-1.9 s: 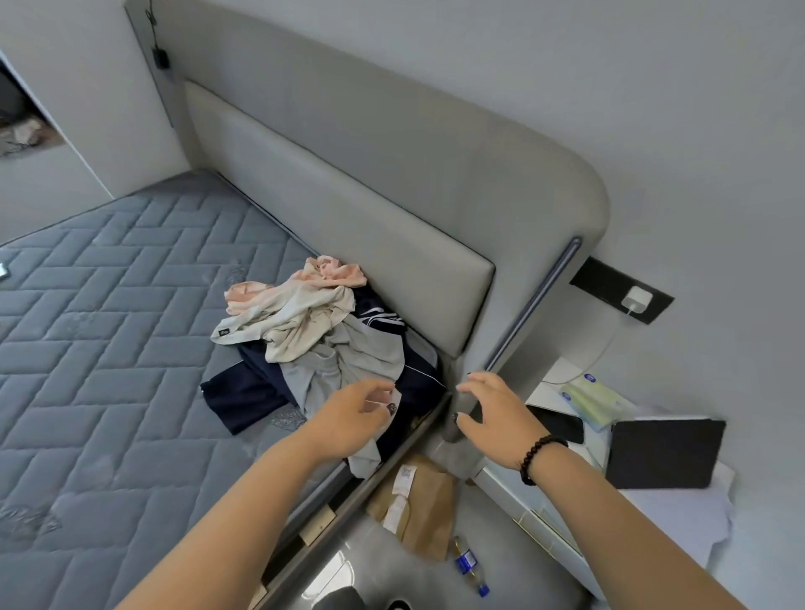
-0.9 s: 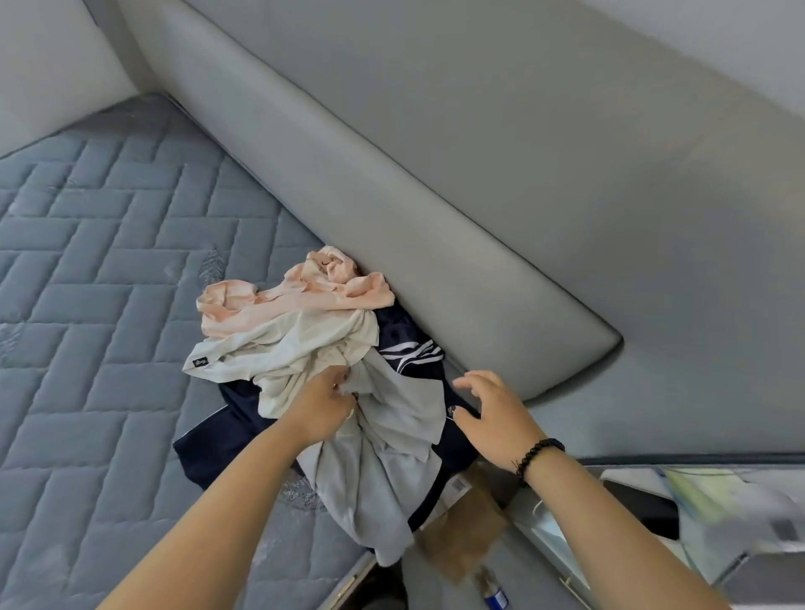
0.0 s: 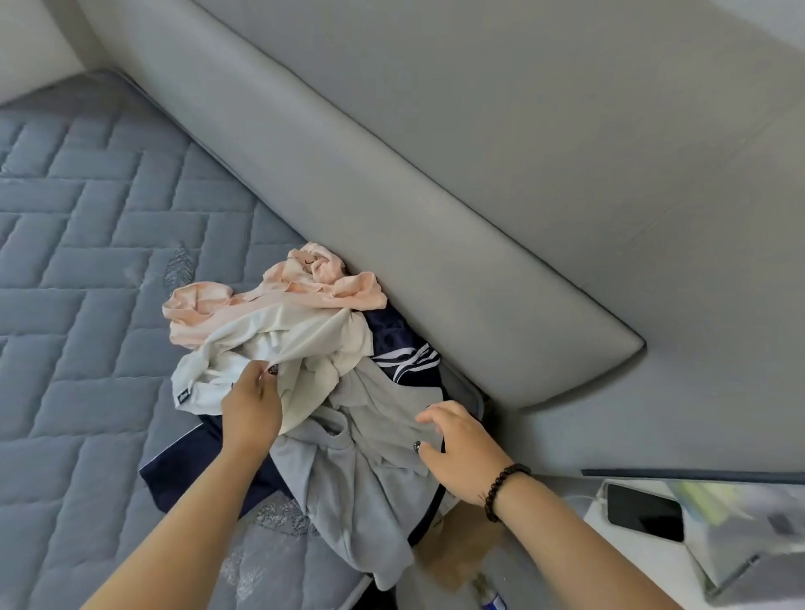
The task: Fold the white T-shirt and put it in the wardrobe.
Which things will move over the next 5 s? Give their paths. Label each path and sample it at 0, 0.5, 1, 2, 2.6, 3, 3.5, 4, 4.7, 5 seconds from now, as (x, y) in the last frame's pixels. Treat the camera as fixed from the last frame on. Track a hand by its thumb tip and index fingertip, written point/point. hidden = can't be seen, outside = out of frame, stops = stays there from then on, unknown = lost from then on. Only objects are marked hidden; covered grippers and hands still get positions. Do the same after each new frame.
white T-shirt: (277, 352) (298, 535) hidden hidden hidden hidden hidden hidden hidden hidden
left hand: (264, 374)/(273, 386) (253, 579)/(298, 590) unknown
right hand: (417, 436)/(412, 413) outside/(420, 498) outside unknown

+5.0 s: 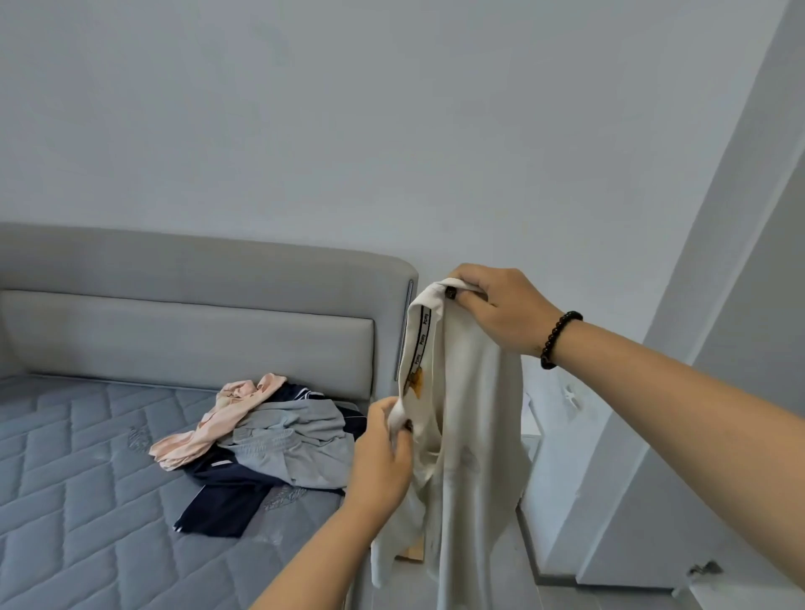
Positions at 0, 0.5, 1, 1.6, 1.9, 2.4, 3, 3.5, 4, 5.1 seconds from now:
white T-shirt: (459, 440) (444, 464) (422, 482) (299, 488) (207, 604) outside (196, 534) (231, 544) (224, 579) (227, 597)
left hand: (407, 426)/(409, 405) (335, 384)/(341, 366) (307, 361)/(297, 349) (127, 347)/(130, 359) outside outside (128, 409)/(107, 421) (195, 520)/(179, 498) outside outside
right hand: (455, 288)/(448, 300) (563, 283)/(570, 293) (548, 294)/(563, 319) (469, 323)/(478, 335) (405, 413)/(428, 429) (344, 504)/(355, 521) (294, 395)/(303, 400) (269, 482)/(270, 461) outside outside

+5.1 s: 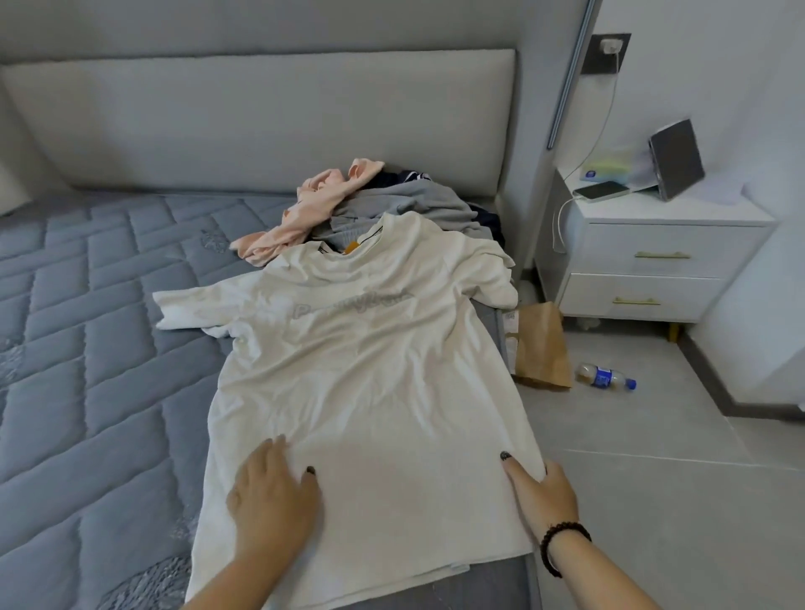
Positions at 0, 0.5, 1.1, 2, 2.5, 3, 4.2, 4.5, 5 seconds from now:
white T-shirt: (365, 396) (373, 389) (349, 426) (332, 445) (332, 445) (342, 417) (330, 412) stops
left hand: (306, 470)/(279, 436) (188, 518)/(187, 534) outside (303, 604)/(286, 529) (410, 421)/(398, 376) (410, 414)/(402, 368) (409, 413)/(401, 367) (347, 376)/(332, 350) (175, 354)/(119, 360)
right hand: (502, 456)/(513, 464) (541, 477)/(538, 493) outside outside/(466, 566) (469, 433)/(500, 405) (523, 365)/(523, 363) (421, 386)/(407, 366) (409, 401)/(405, 381) (368, 376)/(399, 398)

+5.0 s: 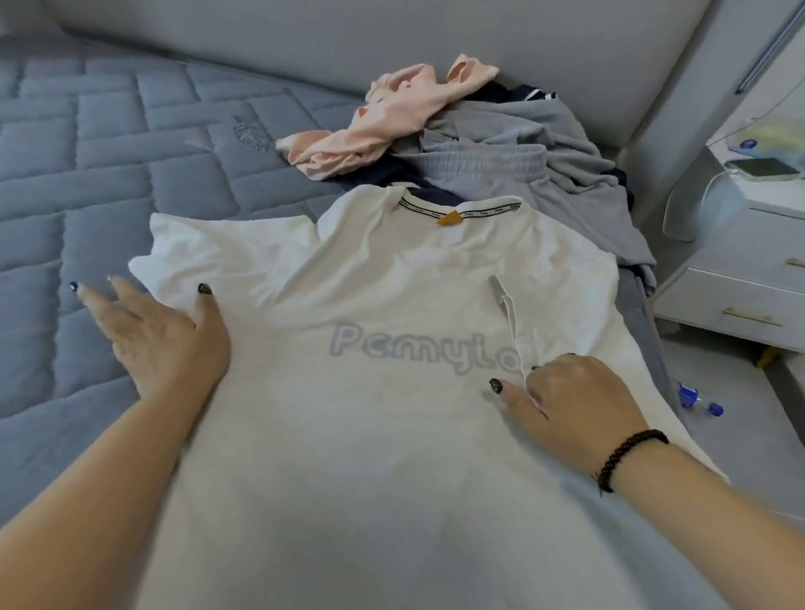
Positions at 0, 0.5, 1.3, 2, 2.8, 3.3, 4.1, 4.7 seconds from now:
white T-shirt: (409, 402) (391, 359) (337, 326) (461, 353) (446, 353) (449, 358) (447, 406) (435, 575)
left hand: (201, 286)/(113, 280) (184, 267)/(118, 259) (140, 254)/(163, 277) (271, 304)/(277, 233) (276, 204)/(290, 179) (367, 228)/(361, 192) (384, 269)/(373, 264) outside
right hand: (500, 378)/(548, 421) (292, 242)/(300, 249) (199, 189)/(192, 198) (358, 183)/(397, 218) (352, 284)/(355, 257) (483, 214)/(476, 176) (573, 282)/(570, 290) outside

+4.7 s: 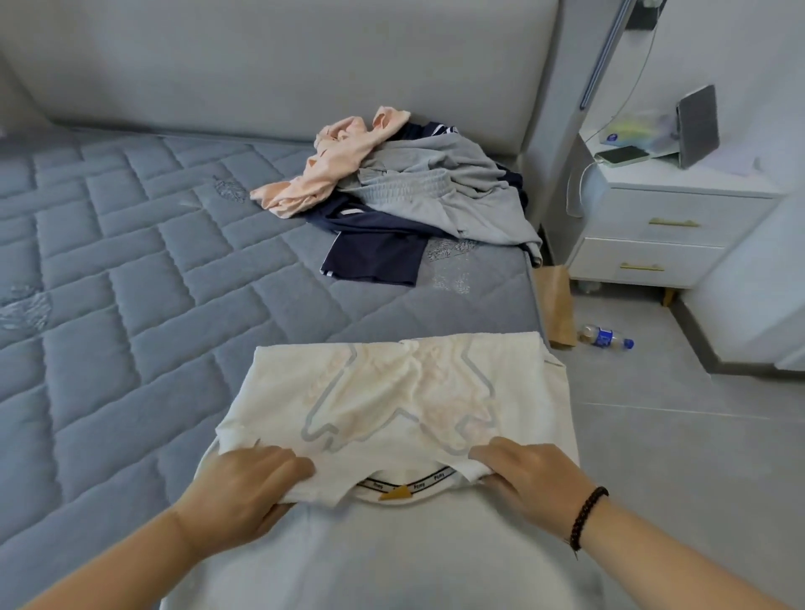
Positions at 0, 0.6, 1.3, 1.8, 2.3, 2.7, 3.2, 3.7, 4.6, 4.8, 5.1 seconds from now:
white T-shirt: (396, 453) (380, 566) (387, 556) (410, 566) (415, 581) (412, 551) (423, 529) (472, 542) (367, 585) (315, 555) (307, 545)
left hand: (306, 484)/(307, 471) outside outside outside outside outside (578, 455)/(564, 411) (576, 368)/(571, 372) (432, 358)/(410, 323) (318, 361)/(299, 316) (214, 424)/(189, 399)
right hand: (483, 474)/(472, 457) outside (613, 594)/(588, 548) (589, 533)/(611, 556) (623, 554)/(638, 527) (661, 603)/(643, 558) (615, 561)/(625, 585) (591, 560)/(592, 561) outside outside outside

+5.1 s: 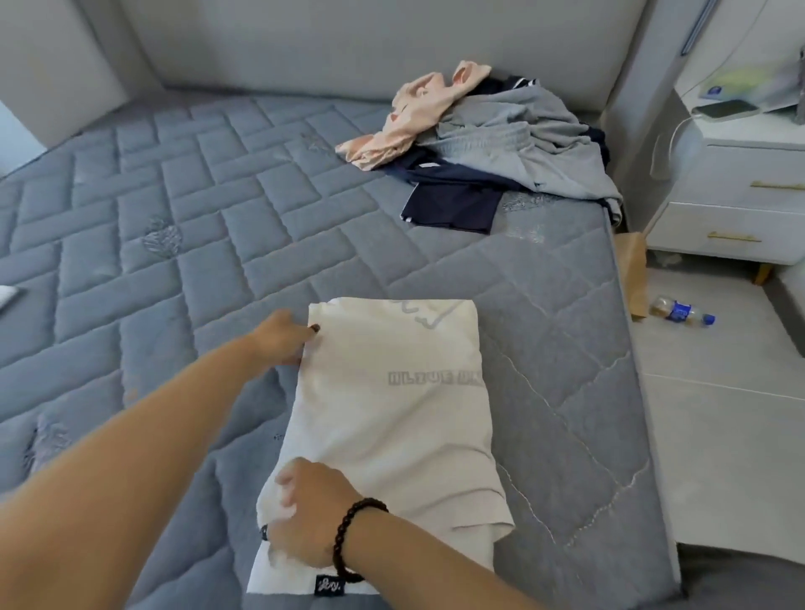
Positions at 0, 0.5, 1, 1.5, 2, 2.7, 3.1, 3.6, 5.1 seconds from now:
white T-shirt: (390, 434) (393, 440) (382, 438) (387, 444) (391, 447) (454, 503) (426, 404) (423, 404) (418, 399)
left hand: (318, 328)/(295, 309) (338, 413)/(303, 384) (492, 441)/(492, 398) (453, 525)/(453, 464) (367, 601)/(369, 524) (341, 597)/(390, 600) (314, 326)/(304, 294) (320, 425)/(322, 462) (390, 412)/(342, 377)
right hand: (271, 516)/(276, 476) (523, 512)/(509, 478) (509, 559)/(517, 561) (511, 534)/(512, 504) (475, 547)/(477, 543) (599, 584)/(580, 525) (504, 348)/(526, 334) (525, 384)/(528, 420) (449, 412)/(460, 363)

